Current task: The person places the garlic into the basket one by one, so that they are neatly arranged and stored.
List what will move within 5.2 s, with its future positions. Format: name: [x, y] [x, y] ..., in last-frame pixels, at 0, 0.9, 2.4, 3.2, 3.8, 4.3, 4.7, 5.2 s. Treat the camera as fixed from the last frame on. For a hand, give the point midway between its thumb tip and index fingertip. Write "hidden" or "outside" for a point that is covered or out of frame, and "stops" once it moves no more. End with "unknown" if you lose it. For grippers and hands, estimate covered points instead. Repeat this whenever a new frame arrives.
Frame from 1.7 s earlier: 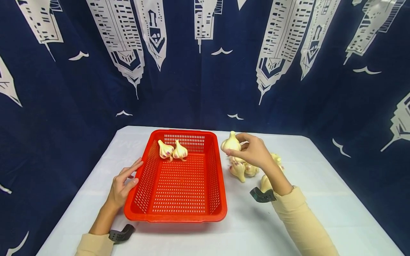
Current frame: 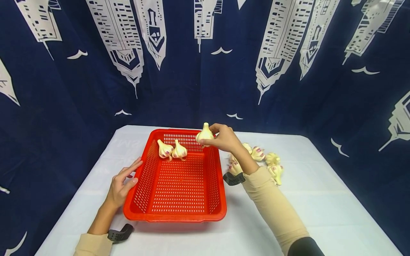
white garlic bulb: [205, 136] [194, 139] [192, 151] stops
right hand: [209, 137] [197, 140] [198, 153] [197, 148] [200, 139] [204, 136] [213, 138] [226, 144]

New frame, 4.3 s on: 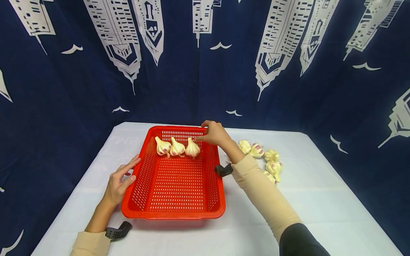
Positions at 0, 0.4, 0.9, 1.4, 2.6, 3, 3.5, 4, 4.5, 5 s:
right hand: [203, 134] [212, 135] [225, 142] [237, 146] [260, 168] [268, 171] [269, 178] [270, 179] [270, 180] [270, 175]

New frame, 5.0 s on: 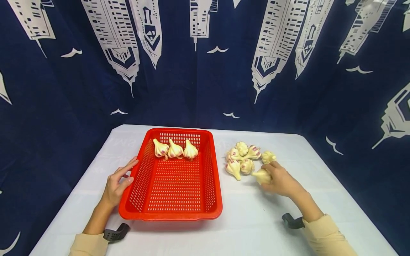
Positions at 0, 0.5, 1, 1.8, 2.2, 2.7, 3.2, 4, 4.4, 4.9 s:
white garlic bulb: [263, 176] [259, 168] [249, 159] [228, 149] [220, 147] [207, 144] [200, 143] [185, 137] [176, 137] [164, 137]
right hand: [266, 176] [263, 168] [251, 159] [229, 150] [224, 149] [212, 146] [204, 145] [189, 139] [181, 139] [169, 138]

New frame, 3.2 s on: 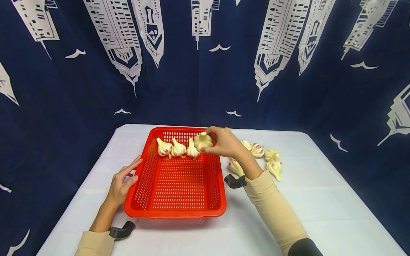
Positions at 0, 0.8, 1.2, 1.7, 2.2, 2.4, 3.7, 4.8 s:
white garlic bulb: [203, 142] [188, 136] [179, 136] [167, 136] [159, 142] [161, 148] [162, 158] [162, 158]
right hand: [207, 144] [192, 138] [184, 137] [172, 137] [164, 143] [166, 148] [167, 160] [169, 138]

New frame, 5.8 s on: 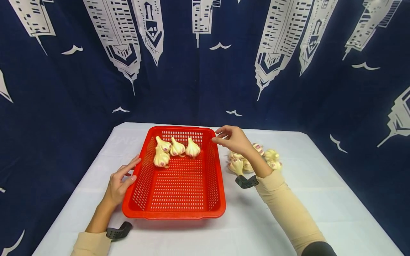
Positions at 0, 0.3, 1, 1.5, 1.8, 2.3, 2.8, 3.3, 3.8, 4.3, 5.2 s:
white garlic bulb: [275, 166] [275, 166] [275, 166] [275, 166] [275, 166] [276, 168] [281, 167] [283, 164] [284, 158] [281, 157] [268, 156]
right hand: [219, 138] [231, 140] [254, 147] [272, 152] [278, 155] [281, 161] [283, 165] [287, 162] [293, 150] [288, 150] [273, 150]

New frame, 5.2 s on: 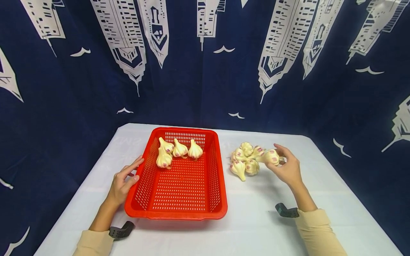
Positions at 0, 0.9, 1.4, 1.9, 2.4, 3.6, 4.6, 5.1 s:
white garlic bulb: [270, 158] [261, 153] [258, 151] [250, 146] [242, 144] [219, 137] [193, 135] [181, 133]
right hand: [276, 153] [265, 153] [259, 152] [253, 147] [244, 145] [222, 139] [197, 138] [185, 135]

